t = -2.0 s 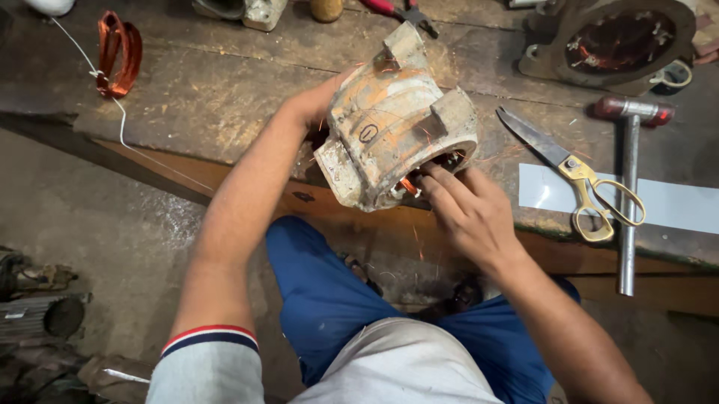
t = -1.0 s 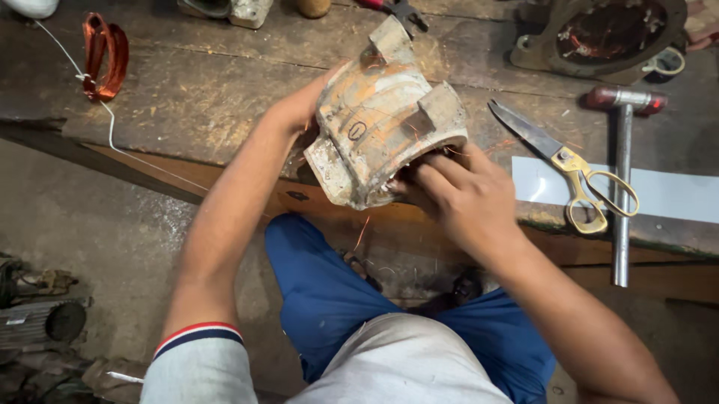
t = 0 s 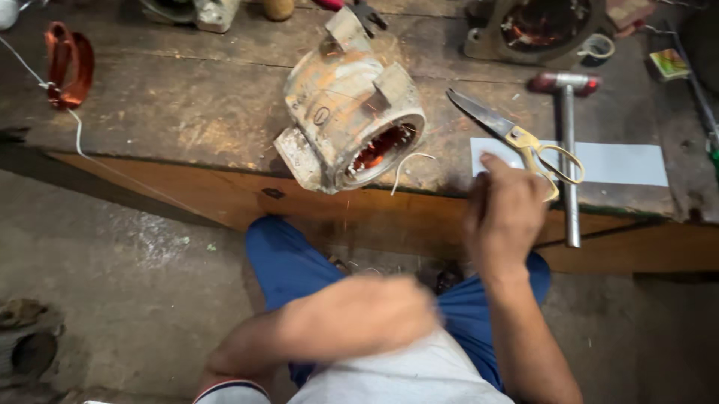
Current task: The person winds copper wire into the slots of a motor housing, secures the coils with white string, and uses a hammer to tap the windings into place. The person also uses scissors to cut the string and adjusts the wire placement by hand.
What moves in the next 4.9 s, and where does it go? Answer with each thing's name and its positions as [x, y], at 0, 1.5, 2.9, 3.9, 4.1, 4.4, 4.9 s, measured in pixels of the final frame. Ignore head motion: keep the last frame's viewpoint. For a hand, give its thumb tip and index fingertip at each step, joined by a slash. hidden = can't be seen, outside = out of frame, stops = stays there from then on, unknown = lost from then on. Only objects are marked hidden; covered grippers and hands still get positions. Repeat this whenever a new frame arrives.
brass-handled scissors: [519, 139] [455, 285] [461, 263] [533, 121] stops
white insulation sheet: [579, 163] [523, 169] [532, 181] [546, 160] stops
small white insulation strip: hidden hidden [466, 194] [420, 245] [416, 242] [411, 241] [412, 174]
left hand: [403, 334]/[416, 325] [444, 195]/[438, 162] [468, 181]/[472, 186] [413, 247]/[406, 234] [407, 240]/[404, 231] [405, 241]/[407, 233] [403, 233]/[397, 212]
right hand: [479, 177]/[479, 158] [449, 326]/[452, 320] [452, 301]/[453, 301] [427, 256]/[428, 236] [427, 251]/[425, 232] [420, 249]/[418, 236] [428, 189]/[433, 181]

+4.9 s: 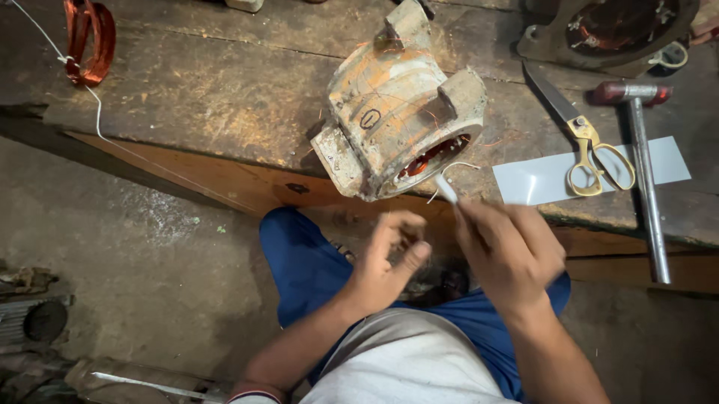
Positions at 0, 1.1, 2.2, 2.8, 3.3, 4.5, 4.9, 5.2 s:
worn beige motor housing: [402, 110] [402, 110] [402, 110] [402, 113] [415, 117] [438, 129] [427, 109] [424, 107]
left hand: [428, 248]/[421, 223] [450, 281]/[444, 257] [455, 295]/[456, 278] [405, 277]/[422, 258] [417, 179]/[378, 159] [385, 157]/[391, 82] [455, 94]/[467, 42] unknown
right hand: [462, 206]/[471, 199] [428, 177]/[434, 166] [427, 173]/[417, 153] [434, 189]/[420, 146] [404, 183]/[426, 170] [439, 205]/[449, 196] [445, 210]/[455, 197] [486, 214]/[495, 203]

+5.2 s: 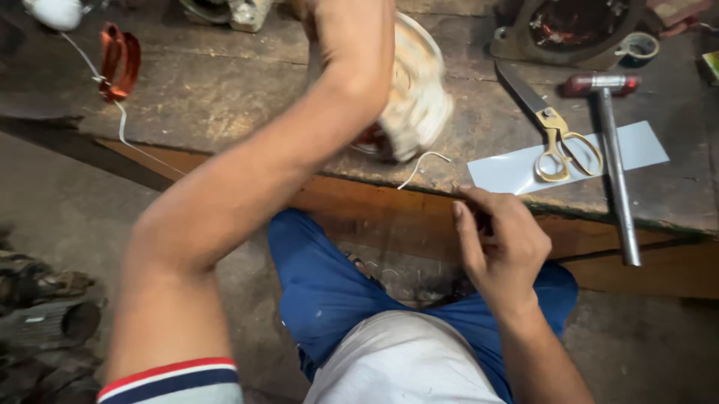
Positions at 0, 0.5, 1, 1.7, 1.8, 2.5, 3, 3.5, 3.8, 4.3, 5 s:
worn beige motor housing: [401, 100] [386, 92] [387, 81] [382, 80] [382, 80] [386, 81] [392, 84] [398, 83] [400, 81] [404, 88] [394, 92]
red-tipped mallet with steel handle: [611, 137] [611, 137] [611, 137] [611, 137] [611, 137] [611, 137] [611, 137] [611, 137] [641, 134] [661, 161] [427, 181]
right hand: [460, 201]/[467, 189] [432, 189]/[425, 169] [411, 157]/[404, 134] [436, 142]/[417, 125] [453, 137]/[473, 107] [428, 137]/[455, 78] [430, 133]/[454, 88] [431, 146]/[469, 87] [619, 156]/[646, 132] [637, 216]/[656, 194] [445, 223]/[446, 187]

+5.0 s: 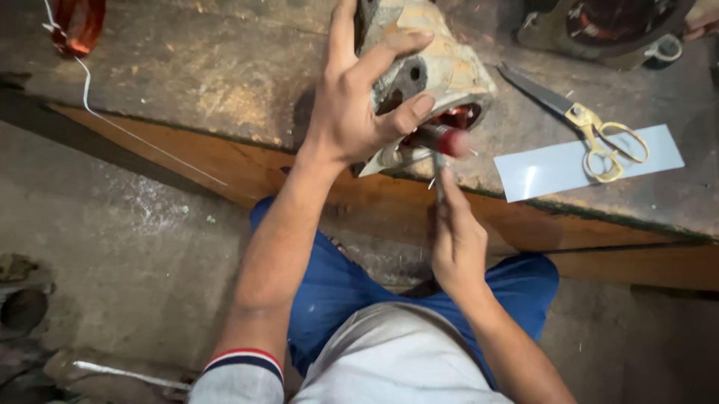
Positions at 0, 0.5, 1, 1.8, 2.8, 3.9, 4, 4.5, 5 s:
worn beige motor housing: [424, 79] [407, 85] [406, 85] [404, 78] [409, 77] [409, 66] [409, 65] [409, 87] [407, 84]
red-tipped mallet with steel handle: [442, 174] [521, 216] [486, 210] [476, 206] [491, 181] [550, 248] [556, 247] [509, 198] [479, 170]
left hand: [424, 108]/[416, 40] [444, 164]/[370, 114] [445, 137]/[375, 104] [418, 146]/[378, 111] [394, 145]/[384, 108] unknown
right hand: [457, 217]/[462, 180] [516, 226]/[494, 217] [502, 208]/[469, 200] [493, 196]/[463, 198] [510, 202]/[494, 176] [544, 273]/[557, 244] [547, 277]/[565, 244] [480, 233]/[503, 190] [472, 218]/[492, 170]

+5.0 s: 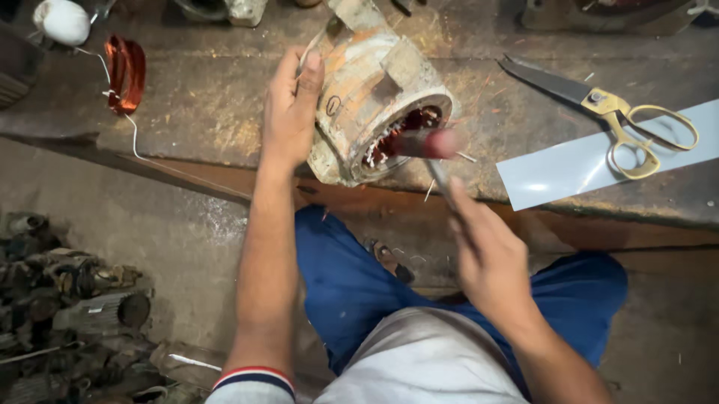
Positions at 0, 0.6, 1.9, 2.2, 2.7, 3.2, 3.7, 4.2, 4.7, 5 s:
worn beige motor housing: [376, 97] [378, 98] [376, 98] [374, 98] [380, 97] [373, 97] [408, 99] [410, 90] [408, 84] [408, 84]
red-tipped mallet with steel handle: [443, 182] [409, 191] [436, 181] [447, 195] [565, 183] [639, 113] stops
left hand: [316, 56]/[326, 60] [312, 49]/[325, 71] [312, 51]/[329, 68] [310, 53]/[326, 72] [312, 51]/[322, 67] [401, 176]/[333, 137] [376, 162]/[346, 134] [423, 168]/[417, 153] [422, 147]/[406, 129] [419, 139]/[370, 117]
right hand: [460, 228]/[465, 178] [428, 217]/[440, 177] [461, 245]/[444, 184] [450, 226]/[461, 179] [538, 228]/[565, 186] [551, 167]/[546, 128] [500, 137]/[498, 79] [477, 161]/[475, 133] [463, 158]/[443, 145] [472, 157]/[450, 142]

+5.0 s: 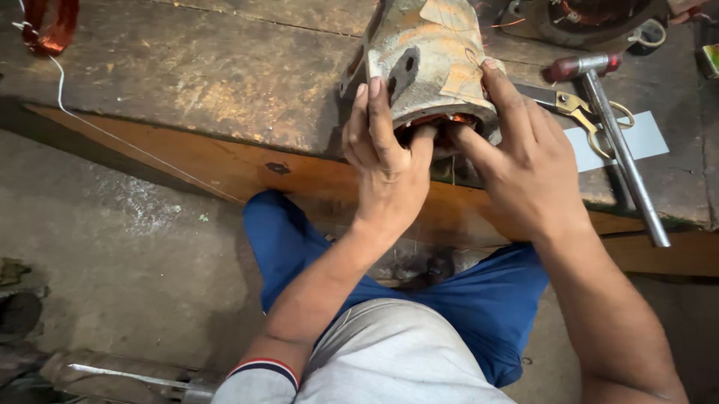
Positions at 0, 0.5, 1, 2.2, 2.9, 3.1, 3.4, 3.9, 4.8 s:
worn beige motor housing: [427, 67] [425, 68] [425, 65] [428, 85] stops
long white string: [61, 107] [61, 107] [61, 107] [176, 157] [252, 215] [210, 241] [253, 253] [295, 203] [240, 211]
left hand: [427, 125]/[393, 93] [424, 133]/[424, 120] [423, 125]/[426, 122] [290, 231]/[297, 232] [439, 344]/[442, 331] [410, 373]/[425, 361] [288, 239]/[312, 238] [443, 280]/[436, 259] [429, 240]/[432, 196]
right hand: [479, 145]/[463, 129] [476, 149]/[463, 132] [476, 146]/[460, 126] [369, 279]/[361, 234] [407, 332]/[389, 310] [462, 371]/[456, 369] [512, 306]/[504, 309] [483, 290]/[482, 282] [529, 252]/[539, 233]

